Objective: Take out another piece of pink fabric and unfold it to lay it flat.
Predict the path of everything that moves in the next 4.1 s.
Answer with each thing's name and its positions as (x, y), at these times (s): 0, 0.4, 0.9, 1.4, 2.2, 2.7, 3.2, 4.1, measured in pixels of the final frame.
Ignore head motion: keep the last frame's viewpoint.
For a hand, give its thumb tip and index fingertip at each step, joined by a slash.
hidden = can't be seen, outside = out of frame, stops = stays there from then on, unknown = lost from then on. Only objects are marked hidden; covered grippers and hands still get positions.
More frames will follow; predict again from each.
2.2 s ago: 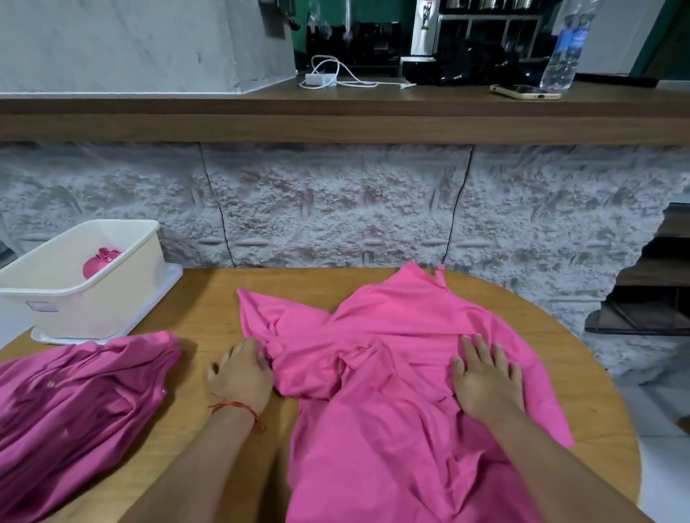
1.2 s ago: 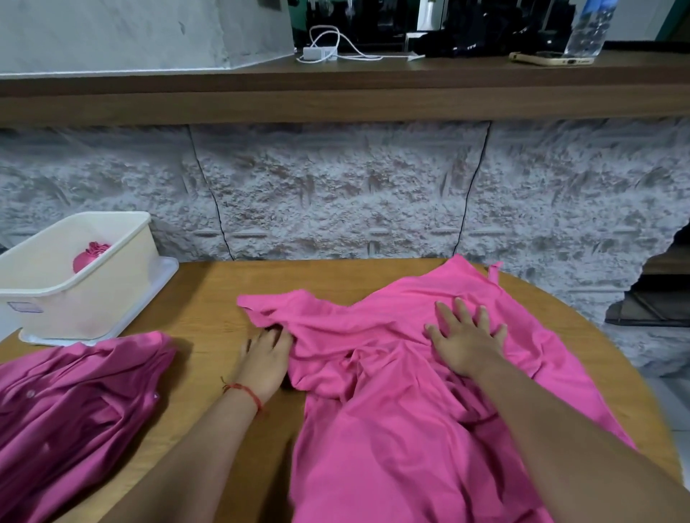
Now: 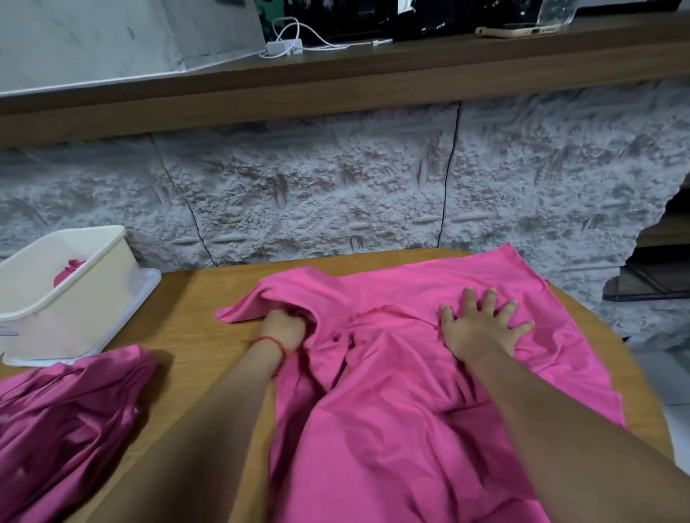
bright pink fabric sheet: (415, 377) (391, 381) (390, 386) (389, 375) (376, 363) (380, 371) (381, 390) (402, 483)
left hand: (297, 320)/(296, 316) (197, 349)/(184, 339) (292, 346)/(271, 318) (288, 300)/(252, 289) (246, 288)/(223, 280) (250, 290)/(241, 279) (242, 410)/(247, 402) outside
right hand: (445, 305)/(470, 289) (445, 305)/(470, 291) (445, 312)/(478, 299) (456, 282)/(486, 268) (454, 266)/(486, 255) (448, 269)/(456, 254) (376, 435)/(381, 432) outside

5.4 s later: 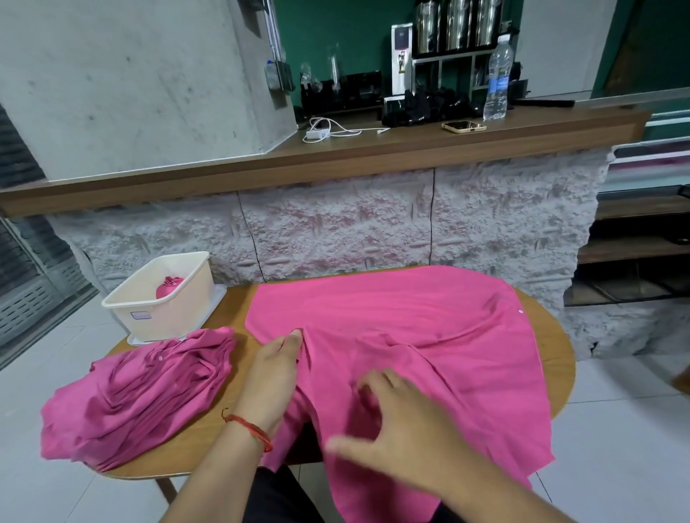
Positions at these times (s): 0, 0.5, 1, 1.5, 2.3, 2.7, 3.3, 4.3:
bright pink fabric sheet: (410, 356) (415, 366) (405, 353) (406, 353) (406, 338) (416, 357) (402, 337) (381, 347)
left hand: (300, 330)/(315, 346) (366, 323)/(360, 328) (350, 386)/(337, 377) (315, 348)/(324, 337) (282, 350)/(293, 347) (333, 467)/(331, 427) (248, 324)/(247, 314) (261, 300)/(267, 300)
right hand: (330, 444)/(357, 396) (350, 439)/(354, 405) (420, 330)/(425, 350) (477, 354)/(453, 343) (504, 278)/(469, 272) (503, 279)/(492, 276) (516, 271)/(507, 267) (473, 287)/(462, 286)

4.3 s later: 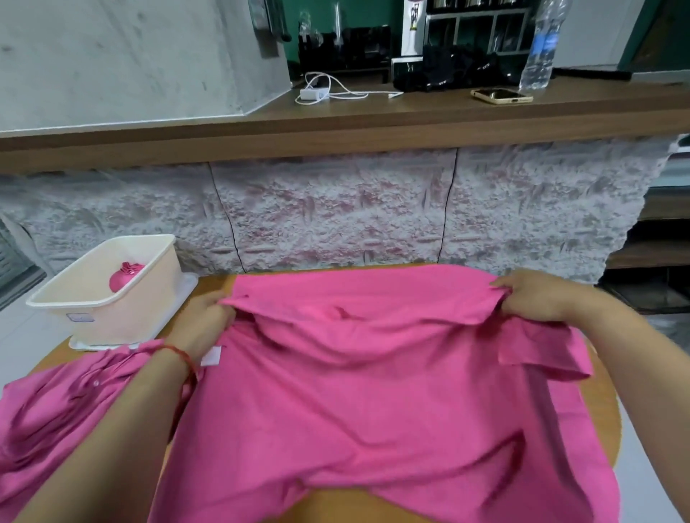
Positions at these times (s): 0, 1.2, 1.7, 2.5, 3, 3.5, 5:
bright pink fabric sheet: (383, 388) (383, 365) (395, 347) (380, 384) (382, 380) (379, 369) (328, 360)
left hand: (228, 318)/(237, 315) (326, 360)/(315, 334) (230, 397)/(225, 383) (175, 429)/(179, 452) (172, 517)/(160, 479) (248, 366)/(250, 350) (206, 385)/(203, 380)
right hand: (506, 313)/(491, 310) (406, 343)/(406, 316) (341, 365)/(335, 343) (282, 420)/(271, 405) (298, 415)/(296, 389) (294, 378)/(289, 355) (275, 296)/(277, 283)

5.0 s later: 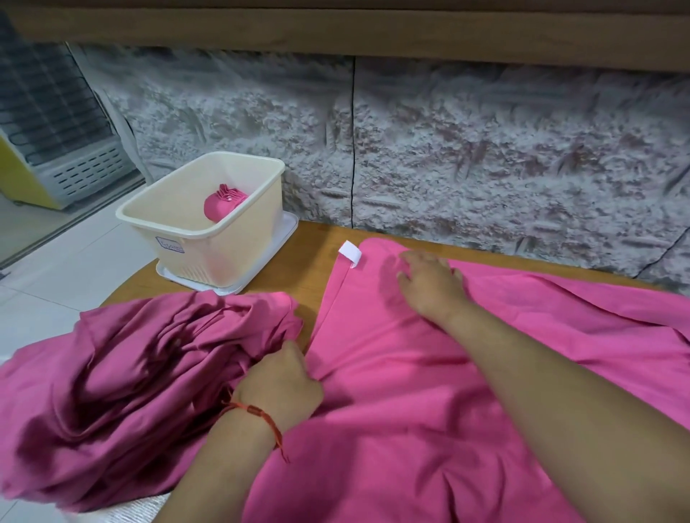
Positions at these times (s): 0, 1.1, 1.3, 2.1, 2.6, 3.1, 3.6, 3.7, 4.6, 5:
bright pink fabric sheet: (474, 394) (457, 385) (449, 381) (448, 394) (473, 395) (537, 409) (555, 395) (543, 403) (564, 423) (589, 425)
left hand: (305, 380)/(301, 369) (354, 258)/(343, 260) (352, 257)/(344, 265) (332, 245)/(331, 247) (335, 250)/(332, 231) (482, 319)/(466, 296) (480, 325)/(469, 291) (480, 325)/(468, 292) (505, 314)/(496, 301) (561, 334)/(544, 311)
right hand: (400, 272)/(402, 254) (395, 270)/(389, 261) (403, 268)/(404, 264) (369, 279)/(372, 266) (391, 292)/(391, 270) (532, 337)/(530, 313) (553, 404)/(559, 366) (567, 403)/(565, 368) outside outside

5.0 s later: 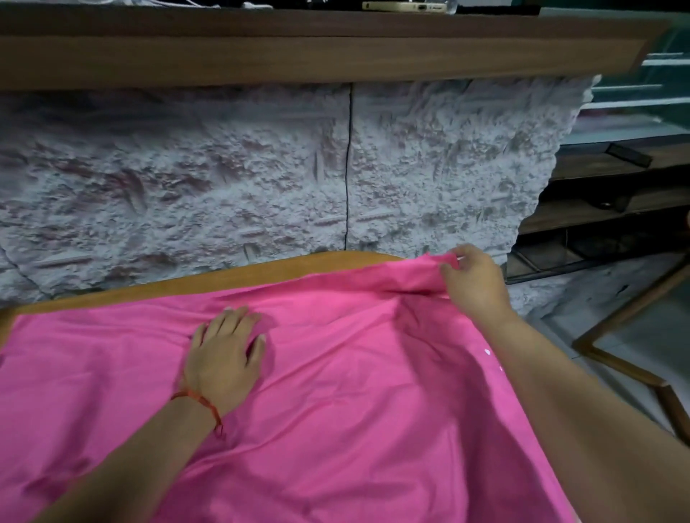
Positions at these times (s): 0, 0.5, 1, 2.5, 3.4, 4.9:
bright pink fabric sheet: (302, 404) (307, 391) (288, 398) (268, 397) (247, 522) outside
left hand: (259, 334)/(256, 314) (264, 344)/(267, 330) (250, 344)/(257, 328) (199, 297)/(195, 276) outside outside
right hand: (445, 266)/(446, 262) (433, 259)/(434, 257) (416, 264)/(406, 245) (324, 280)/(327, 269) outside/(394, 496) outside

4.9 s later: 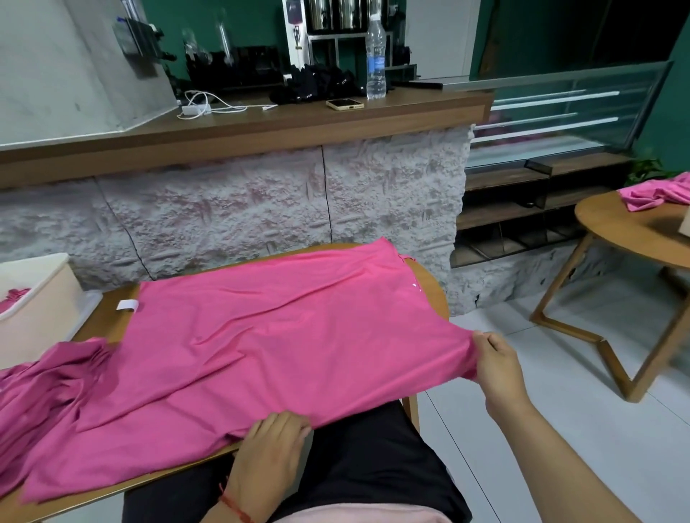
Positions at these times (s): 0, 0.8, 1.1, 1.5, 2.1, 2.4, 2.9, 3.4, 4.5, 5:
bright pink fabric sheet: (270, 350) (272, 364) (276, 365) (278, 364) (274, 363) (279, 363) (272, 376) (275, 372) (269, 376) (269, 380)
left hand: (305, 424)/(304, 427) (332, 444)/(333, 443) (311, 476)/(318, 457) (308, 475)/(314, 467) (237, 498)/(245, 481) (122, 512)/(134, 496) (64, 516)/(53, 510) outside outside outside
right hand: (475, 334)/(469, 353) (506, 351)/(503, 364) (504, 356)/(507, 366) (492, 361)/(494, 355) (262, 443)/(258, 441) (190, 488)/(194, 476) (147, 516)/(152, 501) outside/(161, 513) outside/(159, 519) outside

